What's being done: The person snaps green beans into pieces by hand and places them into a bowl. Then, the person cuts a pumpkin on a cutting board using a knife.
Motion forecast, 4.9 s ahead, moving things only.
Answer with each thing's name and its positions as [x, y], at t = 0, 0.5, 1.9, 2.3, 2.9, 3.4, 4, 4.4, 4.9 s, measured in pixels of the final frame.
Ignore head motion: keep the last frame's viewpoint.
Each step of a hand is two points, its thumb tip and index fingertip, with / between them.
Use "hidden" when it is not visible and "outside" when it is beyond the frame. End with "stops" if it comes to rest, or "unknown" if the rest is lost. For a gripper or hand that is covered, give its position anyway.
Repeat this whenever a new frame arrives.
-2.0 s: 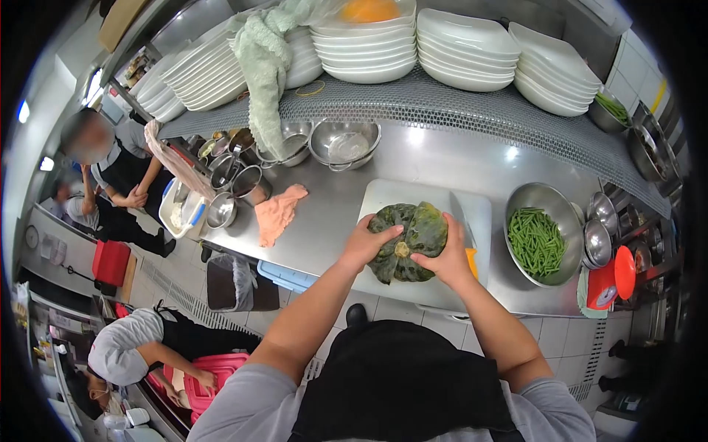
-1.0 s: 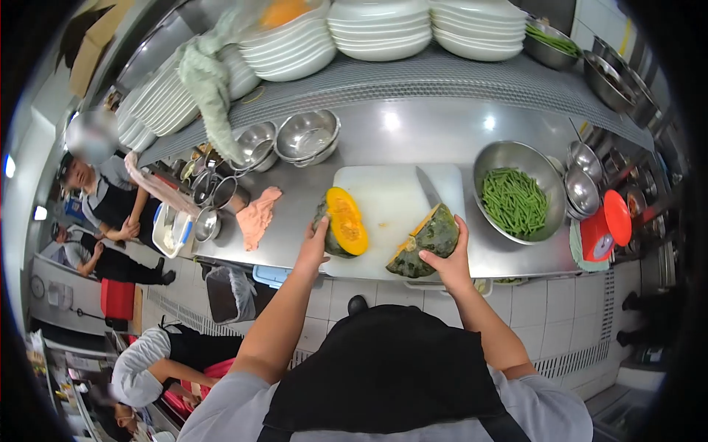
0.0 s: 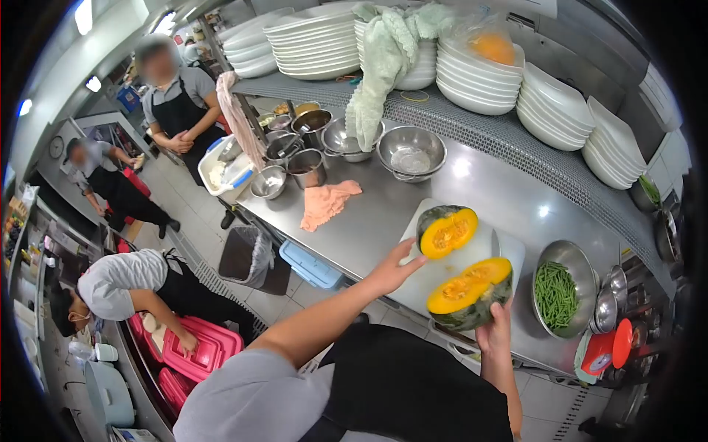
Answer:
green pumpkin half: [470, 294] [356, 241] [345, 191] stops
knife with orange handle: [496, 245] [496, 245] [491, 316] [442, 301] [417, 305] [380, 295] [231, 243] [233, 258] [257, 271]
pink cloth: [327, 201] [333, 191] [326, 228] [364, 237] stops
left hand: [423, 260]/[411, 238] [331, 210]/[331, 197] [331, 247]/[327, 234] [396, 274]/[397, 251] [388, 288]/[386, 265] [349, 287]/[352, 272] [249, 390]/[250, 390] [253, 404]/[255, 408] [245, 390]/[246, 393]
right hand: [494, 305]/[500, 276] [359, 237]/[381, 217] [484, 343]/[496, 334] [440, 328]/[448, 314] [419, 332]/[425, 316] [393, 319]/[396, 304] [250, 251]/[250, 253] [244, 264]/[244, 258] [282, 283]/[277, 273]

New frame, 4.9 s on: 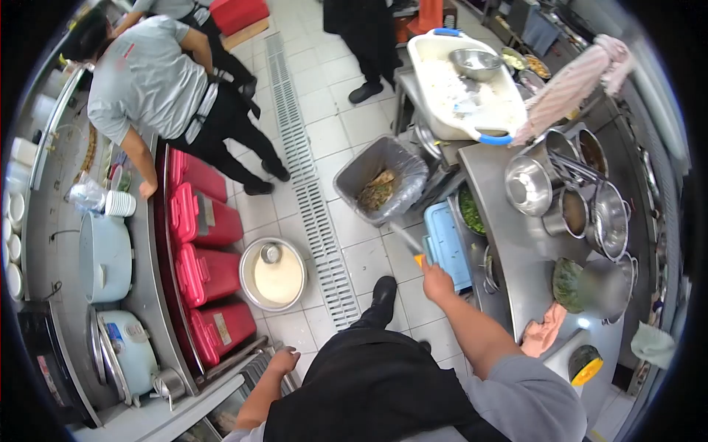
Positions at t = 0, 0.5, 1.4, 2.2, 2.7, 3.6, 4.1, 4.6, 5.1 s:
green pumpkin half: [585, 365] [585, 365] [585, 365] [585, 365] [577, 384] [566, 397] [567, 394] [568, 389] [566, 399]
knife with orange handle: [413, 248] [481, 320] [531, 429] [529, 427] [534, 427] [562, 415] [561, 405] [564, 390] [574, 411]
left hand: [299, 352]/[293, 349] [372, 281]/[368, 265] unknown
right hand: [427, 276]/[426, 257] [478, 353]/[490, 340] outside outside outside/[510, 438] [542, 433]/[553, 426] [534, 429]/[546, 421] [543, 410]/[549, 404] [553, 429]/[557, 427]

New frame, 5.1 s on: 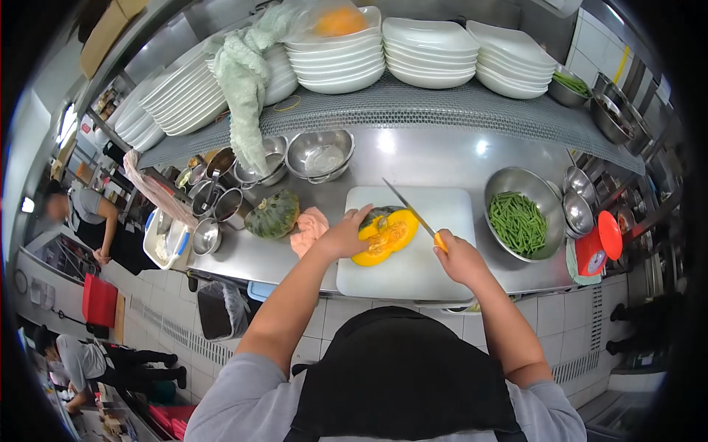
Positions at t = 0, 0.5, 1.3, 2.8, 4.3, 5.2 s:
knife with orange handle: [418, 217] [419, 233] [419, 232] [451, 276] [434, 249] [414, 230]
left hand: [369, 245]/[366, 207] [384, 244]/[386, 233] [379, 274]/[383, 260] [371, 221]/[363, 219] [389, 261]/[367, 219] [398, 256]/[379, 211]
right hand: [436, 249]/[443, 240] [434, 269]/[440, 259] [430, 266]/[437, 256] [453, 307]/[460, 300] [445, 282]/[452, 278] [423, 259]/[434, 257]

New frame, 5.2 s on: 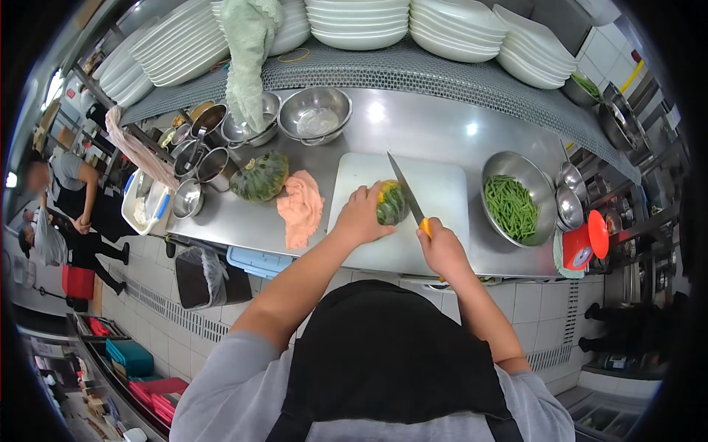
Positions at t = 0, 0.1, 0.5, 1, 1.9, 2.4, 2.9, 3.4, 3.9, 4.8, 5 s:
green pumpkin half: [387, 204] [387, 204] [383, 217] [383, 217] [383, 217] [383, 217] [383, 217] [389, 219] [391, 218] stops
knife with orange handle: [412, 201] [413, 203] [400, 208] [394, 211] [395, 209] [395, 211] [393, 219] [396, 230] [396, 227] [398, 237] [400, 232]
left hand: [393, 226]/[376, 179] [391, 229]/[375, 184] [372, 206]/[354, 181] [409, 160]/[403, 142] [414, 179]/[410, 163] [414, 179]/[409, 167] [410, 182]/[410, 164] [415, 199]/[416, 180] [406, 207]/[411, 198] [412, 204]/[413, 201] [412, 207]/[414, 203]
right hand: [419, 232]/[429, 231] [423, 234]/[433, 233] [411, 242]/[423, 239] [404, 236]/[416, 233] [407, 233]/[418, 233] [418, 240]/[417, 233] [408, 239]/[411, 238] [407, 245]/[410, 241] [404, 244]/[407, 238] [405, 249]/[407, 244] [412, 251]/[414, 242]

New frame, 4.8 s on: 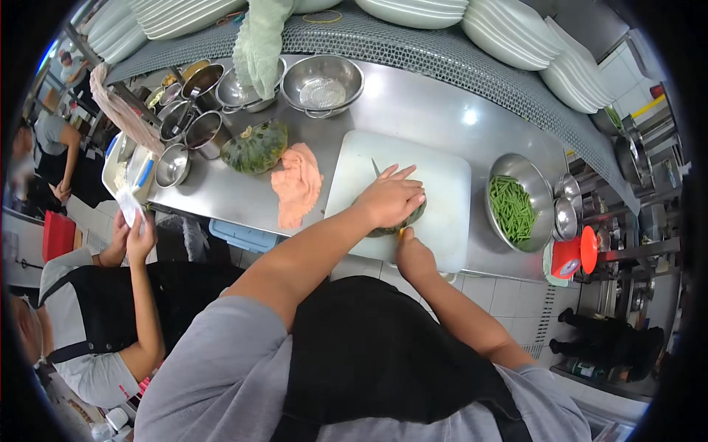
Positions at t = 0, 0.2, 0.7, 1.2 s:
left hand: [422, 196]/[420, 191] [421, 200]/[421, 194] [422, 207]/[427, 198] [422, 213]/[425, 194]
right hand: [406, 240]/[407, 235] [415, 244]/[417, 235] [417, 242]/[418, 239] [416, 253]/[419, 241]

